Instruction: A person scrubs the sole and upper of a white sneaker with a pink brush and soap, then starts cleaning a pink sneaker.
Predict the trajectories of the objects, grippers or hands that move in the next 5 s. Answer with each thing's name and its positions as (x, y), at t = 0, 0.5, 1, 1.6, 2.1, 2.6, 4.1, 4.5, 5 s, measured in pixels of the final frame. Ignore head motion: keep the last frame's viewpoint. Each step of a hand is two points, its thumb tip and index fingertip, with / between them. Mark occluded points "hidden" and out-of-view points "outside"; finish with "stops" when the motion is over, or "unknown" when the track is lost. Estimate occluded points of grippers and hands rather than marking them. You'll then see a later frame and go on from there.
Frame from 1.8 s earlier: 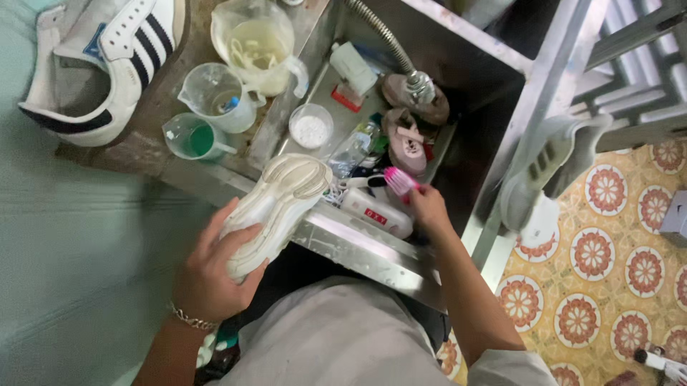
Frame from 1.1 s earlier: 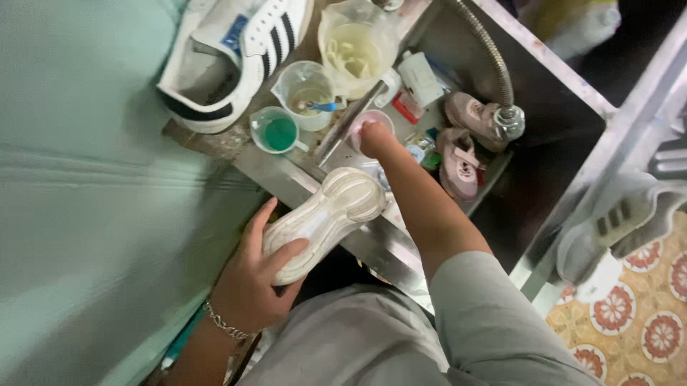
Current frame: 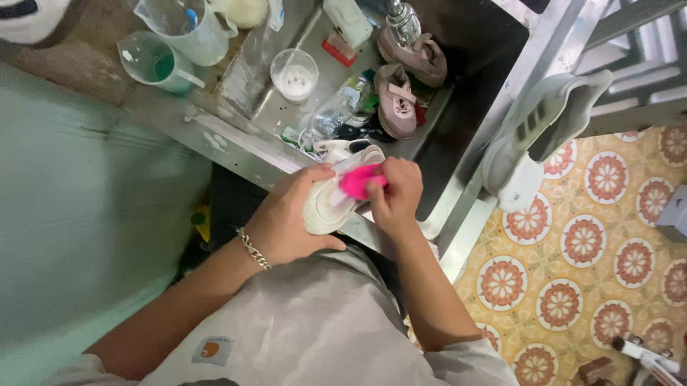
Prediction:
white sneaker with grey stripes: (341, 191) (339, 184) (333, 188) (334, 186) (341, 179) (334, 186) (317, 216) (302, 226) (290, 223)
pink scrub brush: (360, 181) (341, 184) (360, 166) (334, 180) (318, 206) (362, 186) (371, 172) (356, 171) (314, 191)
left hand: (340, 244)/(335, 172) (329, 225)/(328, 171) (325, 227)/(323, 168) (326, 225)/(325, 167) (329, 227)/(331, 169) (326, 228)/(322, 166) (314, 252)/(298, 197) (284, 273)/(261, 216) (282, 270)/(260, 221)
right hand: (366, 184)/(373, 180) (373, 170)/(363, 183) (381, 150)/(378, 162) (355, 169)/(354, 185) (321, 199)/(334, 215) (385, 171)/(380, 183) (397, 157)/(391, 173) (370, 153)/(373, 175) (327, 172)/(338, 198)

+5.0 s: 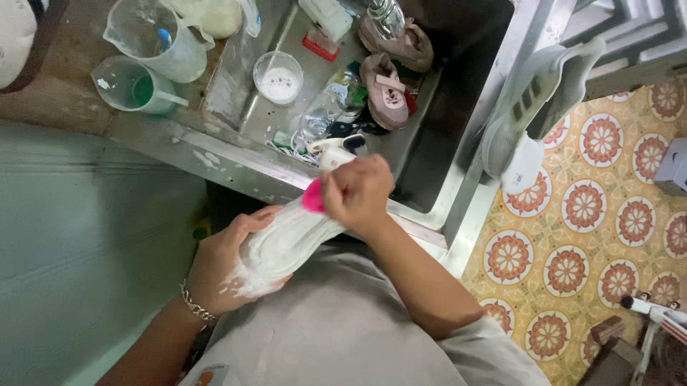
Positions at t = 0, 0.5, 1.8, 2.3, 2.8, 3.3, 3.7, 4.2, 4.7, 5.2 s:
white sneaker with grey stripes: (295, 231) (305, 228) (321, 223) (326, 219) (331, 221) (322, 224) (317, 226) (319, 220) (232, 140) (234, 134)
pink scrub brush: (316, 195) (357, 178) (357, 210) (363, 217) (386, 189) (332, 211) (332, 194) (363, 157) (363, 116) (281, 86)
left hand: (293, 279)/(265, 233) (292, 270)/(267, 222) (314, 267)/(277, 215) (312, 261)/(281, 208) (324, 268)/(296, 224) (318, 267)/(297, 223) (310, 269)/(290, 227) (311, 262)/(293, 218) (242, 190)/(247, 180) (246, 200)/(254, 174)
right hand: (327, 174)/(341, 199) (377, 155)/(382, 182) (368, 196)/(375, 215) (373, 204)/(379, 216) (403, 173)/(405, 196) (336, 197)/(350, 218) (339, 180)/(352, 199) (382, 134)/(381, 165) (381, 90)/(371, 104) (289, 71)/(287, 84)

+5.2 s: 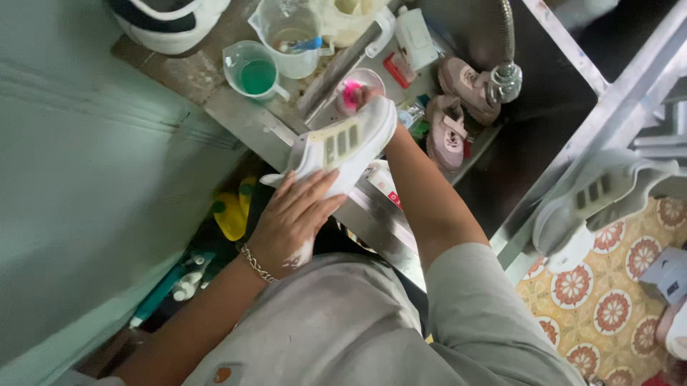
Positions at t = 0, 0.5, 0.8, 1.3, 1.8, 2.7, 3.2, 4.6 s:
white sneaker with grey stripes: (341, 148) (343, 152) (372, 165) (404, 219) (399, 247) (369, 221) (322, 186) (342, 208)
pink scrub brush: (352, 95) (443, 144) (410, 201) (419, 232) (440, 218) (417, 215) (433, 167) (436, 218)
white-handled brush with black bristles: (393, 169) (393, 169) (393, 169) (393, 169) (393, 169) (393, 169) (393, 169) (435, 123)
left hand: (332, 213)/(347, 191) (335, 244)/(306, 148) (380, 253)/(388, 164) (400, 284)/(418, 219) (388, 279)/(381, 260) (342, 258)/(325, 253) (259, 224)/(285, 218) (354, 204)/(342, 203)
right hand: (366, 84)/(358, 94) (475, 134)/(454, 146) (423, 194)/(418, 212) (426, 235)/(419, 242) (452, 211)/(453, 222) (422, 222)/(426, 233) (433, 175)/(438, 179) (463, 137)/(478, 123)

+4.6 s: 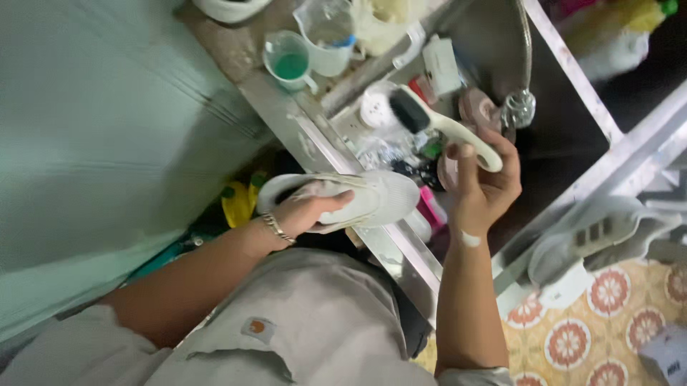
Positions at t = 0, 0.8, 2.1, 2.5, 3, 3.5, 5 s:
white sneaker with grey stripes: (343, 199) (321, 195) (398, 201) (398, 201) (382, 189) (342, 168) (414, 206)
white-handled brush with black bristles: (442, 127) (296, 48) (451, 200) (458, 206) (408, 199) (381, 104) (413, 215)
left hand: (355, 195)/(344, 196) (359, 180)/(353, 193) (370, 220)/(379, 203) (369, 164)/(406, 181) (350, 157)/(386, 164) (292, 140)/(340, 151) (398, 170)/(429, 185)
right hand: (467, 145)/(483, 135) (297, 54)/(297, 31) (449, 213)/(459, 198) (453, 214)/(464, 211) (408, 210)/(419, 198) (384, 109)/(380, 107) (413, 226)/(426, 222)

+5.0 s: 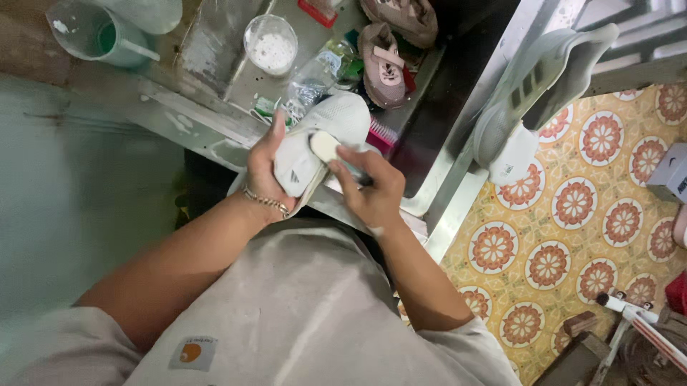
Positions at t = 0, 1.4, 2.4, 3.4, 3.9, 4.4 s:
white sneaker with grey stripes: (317, 145) (322, 149) (316, 144) (302, 150) (313, 154) (335, 163)
white-handled brush with black bristles: (333, 153) hidden (635, 370) (332, 174) (348, 165) (396, 147)
left hand: (274, 115)/(328, 115) (286, 113)/(340, 121) (280, 113)/(339, 120) (203, 82)/(275, 86) (231, 91)/(304, 98) (274, 120)/(348, 129)

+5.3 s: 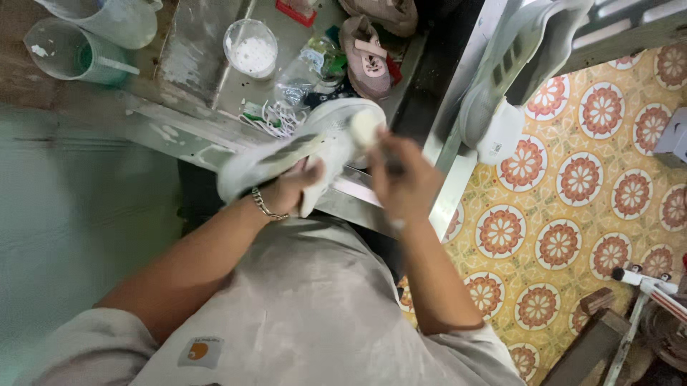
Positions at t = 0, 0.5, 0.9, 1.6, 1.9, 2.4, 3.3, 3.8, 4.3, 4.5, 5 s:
white sneaker with grey stripes: (306, 153) (298, 160) (299, 158) (297, 161) (297, 161) (292, 163) (307, 169) (315, 171) (316, 165) (314, 165) (305, 163)
white-handled brush with black bristles: (371, 137) (391, 138) (346, 153) (397, 140) (399, 145) (376, 139) (299, 151) (322, 143) (315, 163) (294, 191) (376, 140)
left hand: (300, 128)/(348, 136) (358, 226)/(341, 166) (354, 223)/(346, 167) (362, 215)/(339, 158) (365, 220)/(348, 152) (356, 236)/(346, 163) (355, 216)/(338, 193) (340, 212)/(324, 206) (366, 232)/(380, 231) (361, 230)/(377, 224) (351, 225)/(364, 200)
right hand: (366, 151)/(373, 147) (383, 152)/(389, 149) (356, 159)/(363, 152) (394, 150)/(400, 148) (394, 158)/(398, 158) (380, 148)/(384, 139) (321, 161)/(320, 148) (322, 164)/(325, 148) (321, 175)/(323, 160) (313, 194)/(315, 178) (371, 156)/(371, 149)

